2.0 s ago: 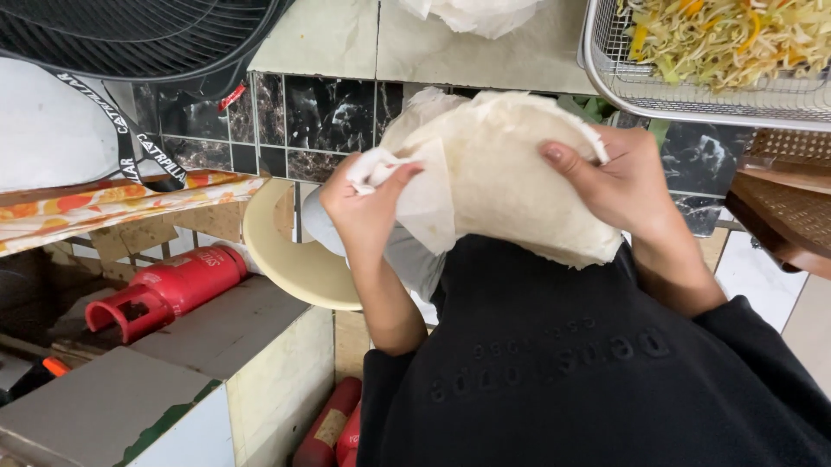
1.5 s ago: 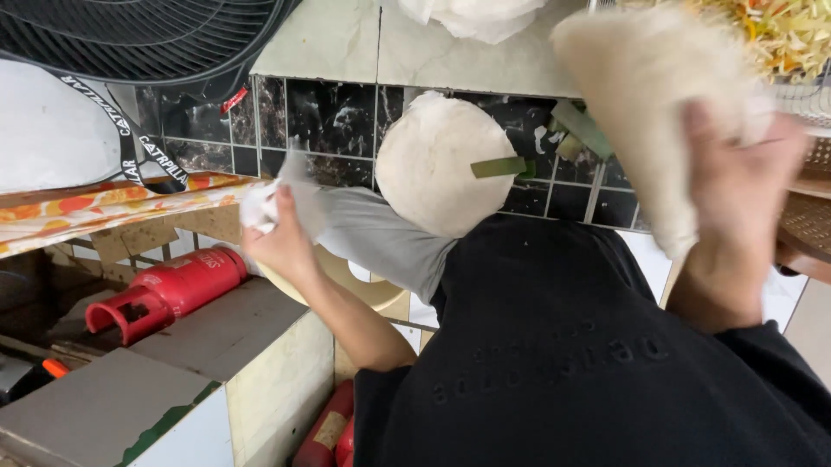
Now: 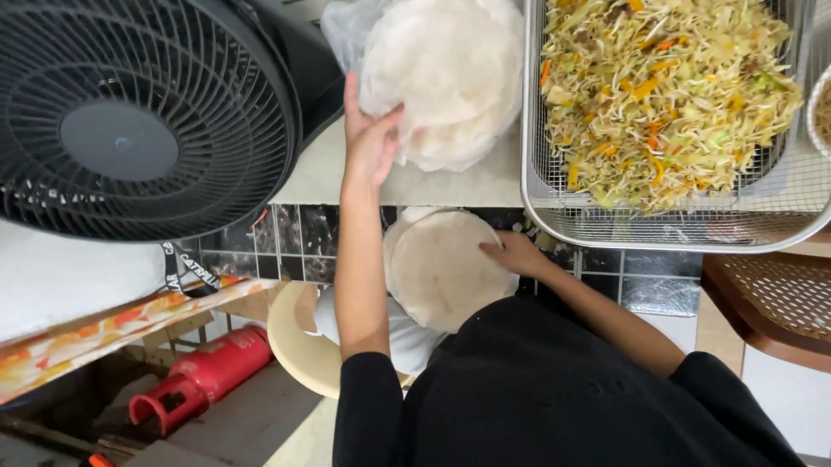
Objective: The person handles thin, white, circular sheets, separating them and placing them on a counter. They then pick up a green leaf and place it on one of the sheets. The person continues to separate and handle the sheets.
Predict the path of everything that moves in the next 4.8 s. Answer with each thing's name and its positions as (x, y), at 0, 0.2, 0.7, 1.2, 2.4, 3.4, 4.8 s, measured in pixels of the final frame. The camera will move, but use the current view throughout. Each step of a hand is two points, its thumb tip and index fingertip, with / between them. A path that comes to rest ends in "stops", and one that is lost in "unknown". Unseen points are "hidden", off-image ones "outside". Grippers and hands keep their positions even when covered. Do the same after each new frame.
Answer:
stack of round white wrappers: (448, 270) (449, 270) (452, 267) (428, 270) (435, 258) (454, 266) (436, 280)
thin round white wrapper: (428, 62) (426, 176) stops
left hand: (402, 109)/(352, 74) (406, 130)/(356, 88) (424, 239)/(410, 221) (470, 307)/(404, 260) (450, 289)/(444, 288) (443, 283)/(432, 304) (431, 306)/(445, 310)
right hand: (482, 244)/(481, 250) (479, 243)/(479, 248) (484, 241)/(479, 245) (442, 267)/(431, 257) (460, 267)/(458, 264) (476, 283)/(475, 292) (442, 292)/(450, 292)

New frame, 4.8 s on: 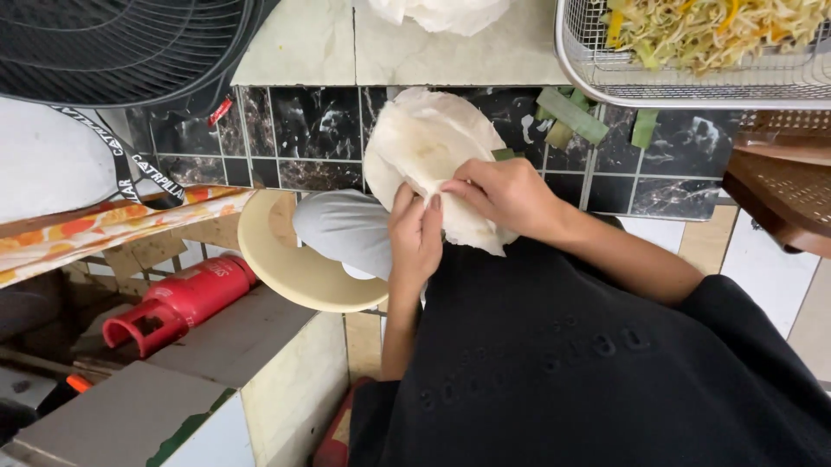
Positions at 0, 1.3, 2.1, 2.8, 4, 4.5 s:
stack of round white wrappers: (441, 166) (459, 184) (469, 181) (475, 181) (461, 186) (463, 182)
left hand: (435, 195)/(451, 203) (443, 183)/(439, 208) (457, 186)/(464, 197) (457, 200)/(460, 220) (431, 175)/(416, 157) (416, 167)/(416, 161)
right hand: (448, 181)/(457, 183) (486, 154)/(487, 160) (480, 147)/(486, 154) (481, 144)/(490, 148) (467, 189)/(466, 193) (465, 192)/(462, 192)

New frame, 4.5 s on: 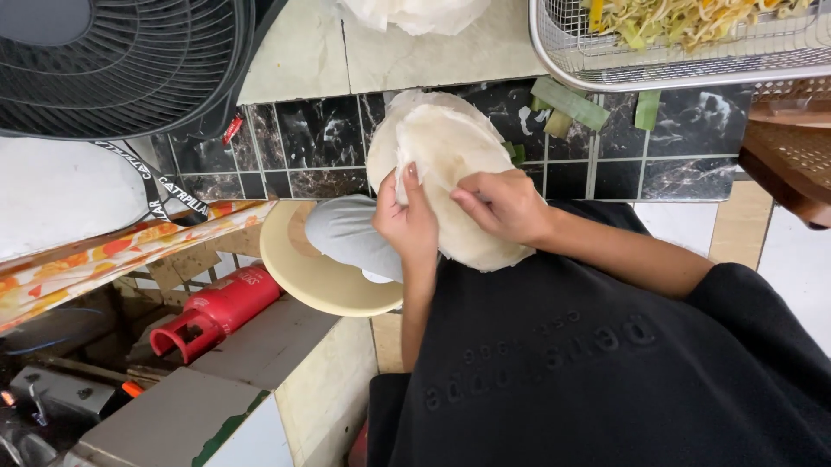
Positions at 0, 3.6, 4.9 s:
stack of round white wrappers: (457, 182) (397, 118) (398, 157)
left hand: (410, 171)/(409, 165) (406, 149)/(403, 162) (392, 206)/(410, 214)
right hand: (459, 191)/(457, 192) (461, 164)/(467, 140) (434, 232)/(434, 223)

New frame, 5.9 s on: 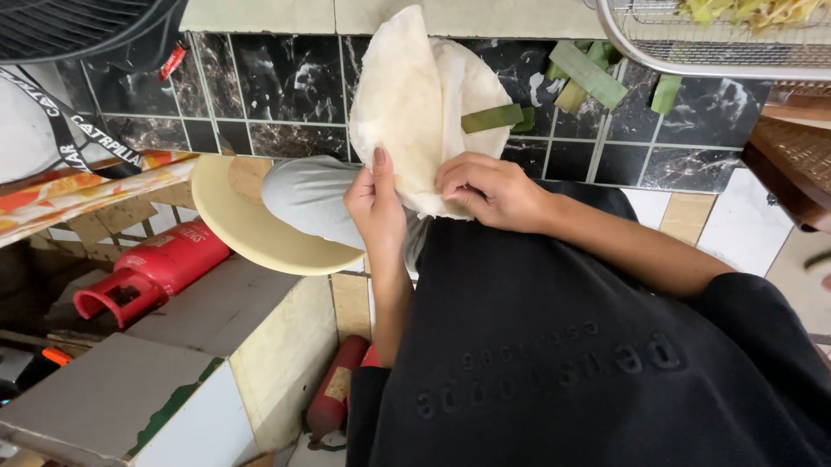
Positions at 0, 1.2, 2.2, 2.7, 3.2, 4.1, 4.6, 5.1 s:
stack of round white wrappers: (405, 110) (443, 154) (437, 148) (442, 140) (443, 145) (444, 135) (434, 141) (412, 150)
left hand: (379, 159)/(399, 172) (408, 173)/(422, 203) (388, 147)/(401, 177) (403, 187)/(412, 178) (409, 191)/(415, 218) (416, 186)/(429, 207) (389, 184)/(406, 197) (366, 176)/(382, 192)
right hand: (444, 192)/(442, 194) (464, 228)/(466, 232) (442, 263)/(456, 262) (458, 223)/(464, 220) (462, 238)/(471, 242) (452, 205)/(440, 193) (447, 213)/(442, 213) (446, 224)/(442, 221)

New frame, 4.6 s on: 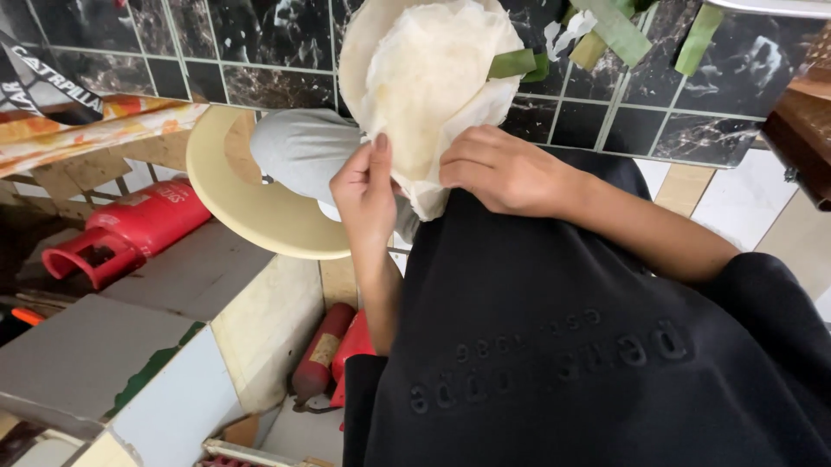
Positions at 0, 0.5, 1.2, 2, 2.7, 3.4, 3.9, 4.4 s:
stack of round white wrappers: (431, 93) (406, 102) (370, 114) (324, 151) (281, 149) (341, 178) (370, 150) (427, 93)
thin round white wrapper: (474, 123) (462, 114) (437, 138) (442, 181) (807, 86) outside stops
left hand: (379, 142)/(398, 158) (353, 132)/(371, 151) (310, 104)/(323, 101) (264, 145)/(273, 140) (239, 170)/(241, 156) (302, 189)/(309, 188) unknown
right hand: (443, 177)/(437, 176) (441, 189)/(437, 186) (434, 186)/(413, 181) (549, 241)/(494, 213) (717, 74)/(694, 60) outside (647, 151)/outside (553, 90)/(538, 101)

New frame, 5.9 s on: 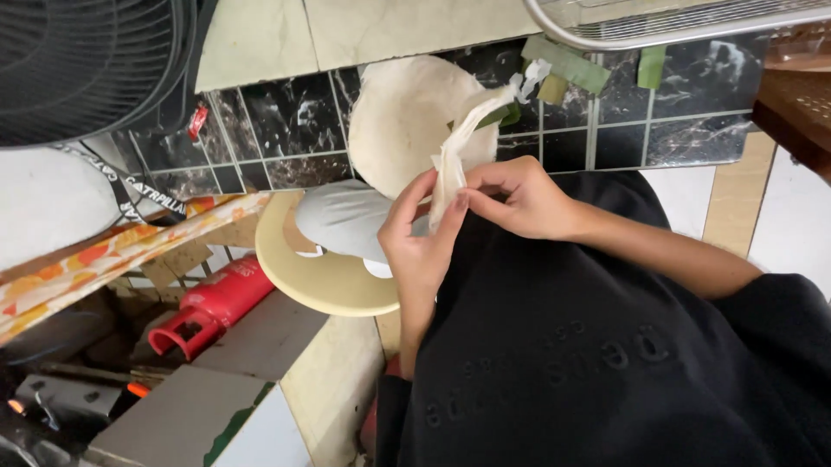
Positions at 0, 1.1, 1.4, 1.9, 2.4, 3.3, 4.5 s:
stack of round white wrappers: (465, 145) (425, 171) (448, 168) (507, 171) (542, 114) (442, 91) (442, 91)
thin round white wrapper: hidden (393, 167) (355, 169) (299, 200) (259, 292) (374, 203) (411, 193)
left hand: (459, 198)/(431, 169) (374, 174)/(379, 174) (315, 177)/(324, 179) (219, 222)/(246, 256) (193, 294)/(223, 290) (261, 242)/(305, 244) (329, 162)/(324, 152)
right hand: (464, 192)/(457, 196) (460, 188)/(490, 223) (493, 184)/(520, 225) (600, 209)/(609, 221) (606, 184)/(594, 153) (438, 169)/(427, 136) (449, 197)/(443, 203)

